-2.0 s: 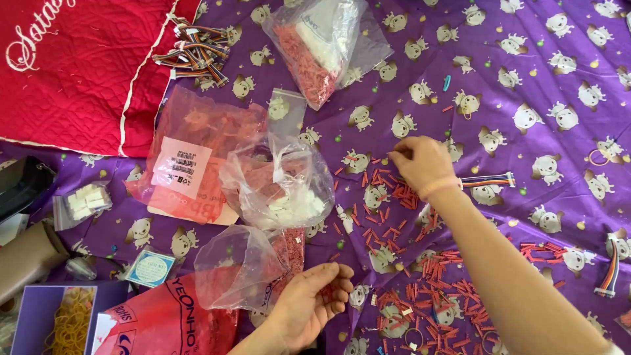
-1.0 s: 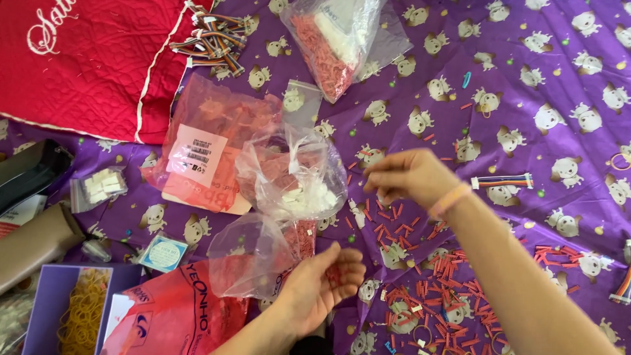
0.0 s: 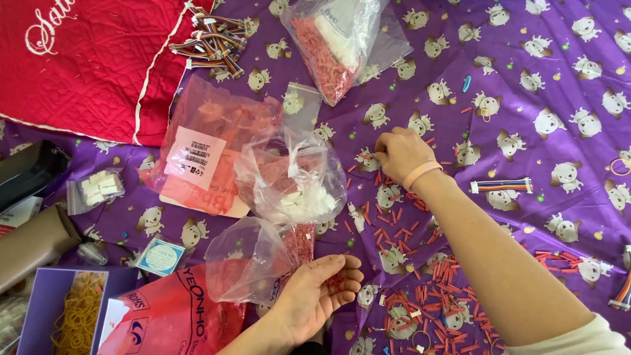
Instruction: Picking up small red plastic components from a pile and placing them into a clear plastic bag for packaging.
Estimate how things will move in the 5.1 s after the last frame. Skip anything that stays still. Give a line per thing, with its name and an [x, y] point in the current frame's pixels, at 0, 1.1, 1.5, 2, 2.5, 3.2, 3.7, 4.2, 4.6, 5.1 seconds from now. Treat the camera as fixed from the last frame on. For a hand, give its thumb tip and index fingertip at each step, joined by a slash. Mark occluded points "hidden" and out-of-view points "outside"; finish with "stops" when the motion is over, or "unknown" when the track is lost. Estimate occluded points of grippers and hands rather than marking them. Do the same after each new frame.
handful of small red plastic components: [336, 281] [332, 286] [332, 287] [332, 284] [333, 290] [335, 332] [333, 336] [331, 339] stops
left hand: [338, 259]/[357, 264] [336, 261]/[353, 267] [337, 265]/[352, 268] [323, 249]/[353, 265] [334, 265]/[353, 273] [344, 305]/[357, 314] unknown
right hand: [381, 155]/[381, 153] [378, 157]/[387, 159] [370, 203]/[364, 195] [356, 225]/[355, 222] [429, 162]/[420, 157] [370, 197]/[370, 181] outside [302, 304]/[273, 283] [396, 266]/[390, 245] [404, 225]/[413, 205]

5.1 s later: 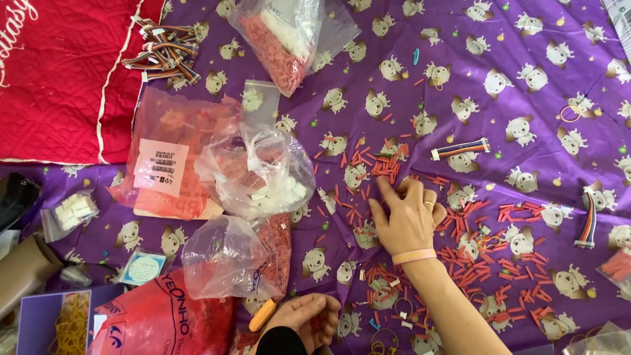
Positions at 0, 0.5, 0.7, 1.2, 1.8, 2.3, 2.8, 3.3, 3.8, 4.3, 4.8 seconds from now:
right hand: [371, 202]/[377, 181] [392, 183]/[389, 173] [386, 181]/[375, 169] [398, 179]/[374, 164] [399, 166]/[382, 152] [374, 155]/[373, 152] [365, 202]/[360, 197] [367, 201]/[364, 197] [358, 203]/[358, 194] [356, 200]/[356, 196] [306, 252]/[300, 244]

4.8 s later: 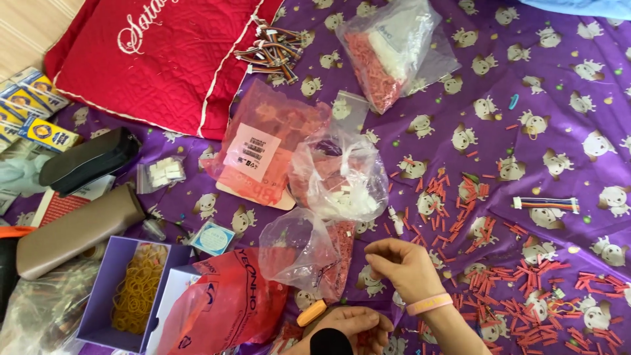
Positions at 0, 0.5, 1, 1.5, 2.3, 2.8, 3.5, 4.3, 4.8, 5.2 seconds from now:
handful of small red plastic components: [364, 338] [366, 332] [365, 337] [370, 338] [369, 315] hidden hidden hidden hidden hidden
left hand: [375, 317]/[388, 326] [374, 311]/[384, 321] [373, 316]/[385, 324] [377, 316]/[390, 327] [369, 288]/[388, 300] [330, 255]/[352, 270] [261, 202]/[294, 206] [270, 213]/[296, 211] [258, 220]/[272, 210] [282, 227]/[290, 219]
right hand: [372, 260]/[367, 252] [366, 274]/[360, 256] [421, 245]/[418, 232] [462, 212]/[452, 205] [395, 310]/[391, 307] [453, 259]/[443, 248] [476, 227]/[467, 215] [464, 195]/[438, 181] [535, 218]/[515, 206] [507, 213]/[476, 184]

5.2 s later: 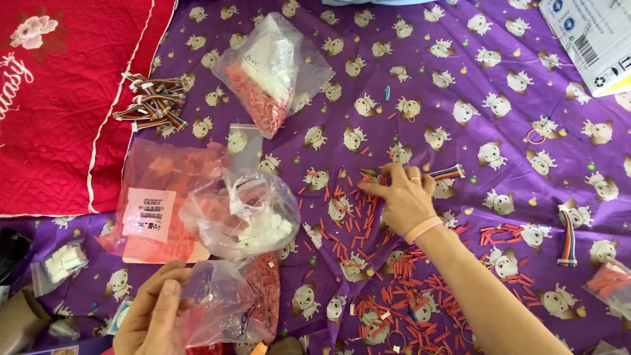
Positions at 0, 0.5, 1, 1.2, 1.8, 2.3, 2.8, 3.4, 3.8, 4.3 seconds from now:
left hand: [171, 291]/[181, 278] [185, 286]/[198, 276] [190, 288]/[204, 279] [192, 289]/[204, 279] [207, 294]/[218, 285] [212, 300]/[219, 290] [314, 334]/[328, 337] outside/[341, 350] outside outside
right hand: [395, 200]/[364, 181] [400, 202]/[370, 188] [400, 212]/[368, 206] [417, 207]/[393, 198] [402, 229]/[390, 220] [385, 231]/[383, 227] outside/[334, 340] [426, 236]/[415, 220] [503, 237]/[494, 226] [499, 265]/[487, 256]

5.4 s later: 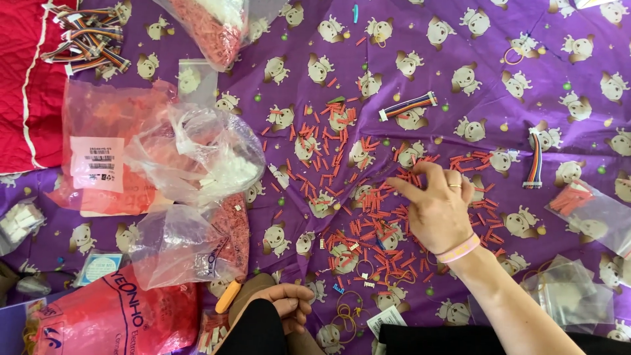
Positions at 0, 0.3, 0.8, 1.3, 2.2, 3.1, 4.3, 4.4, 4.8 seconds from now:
left hand: [293, 303]/[307, 296] [294, 299]/[309, 292] [295, 300]/[311, 293] [296, 301]/[311, 292] [302, 272]/[328, 284] [308, 285]/[327, 293] [310, 284]/[330, 290] stops
right hand: [420, 196]/[388, 180] [392, 211]/[364, 199] [364, 209]/[358, 205] [375, 213]/[374, 206] [304, 304]/[302, 299] [370, 215]/[366, 208] [400, 231]/[394, 224] [411, 225]/[405, 217] [436, 259]/[425, 255]

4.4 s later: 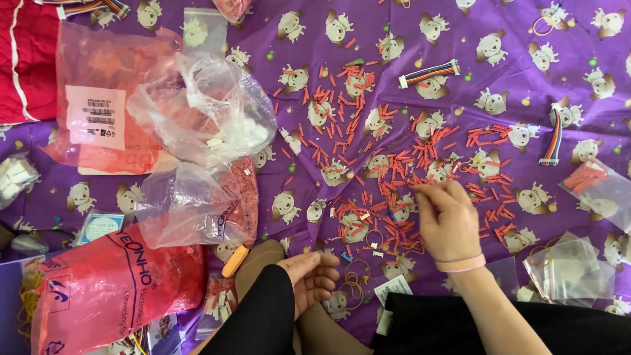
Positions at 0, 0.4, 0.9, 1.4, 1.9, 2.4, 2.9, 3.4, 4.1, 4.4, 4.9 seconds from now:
left hand: [314, 255]/[333, 261] [315, 253]/[334, 260] [314, 253]/[333, 258] [315, 253]/[332, 257] [315, 256]/[333, 258] [314, 255]/[332, 259] [316, 257]/[333, 258] [317, 256]/[333, 257] [332, 250]/[351, 257] [325, 241]/[340, 249] [321, 245]/[323, 236]
right hand: [420, 197]/[414, 189] [442, 233]/[431, 228] [443, 216]/[442, 208] [431, 205]/[436, 200] [440, 203]/[440, 195] [445, 230]/[435, 218] [428, 226]/[434, 227] [429, 228]/[432, 228] [389, 247]/[384, 246] [354, 260]/[345, 246] [362, 252]/[359, 243]

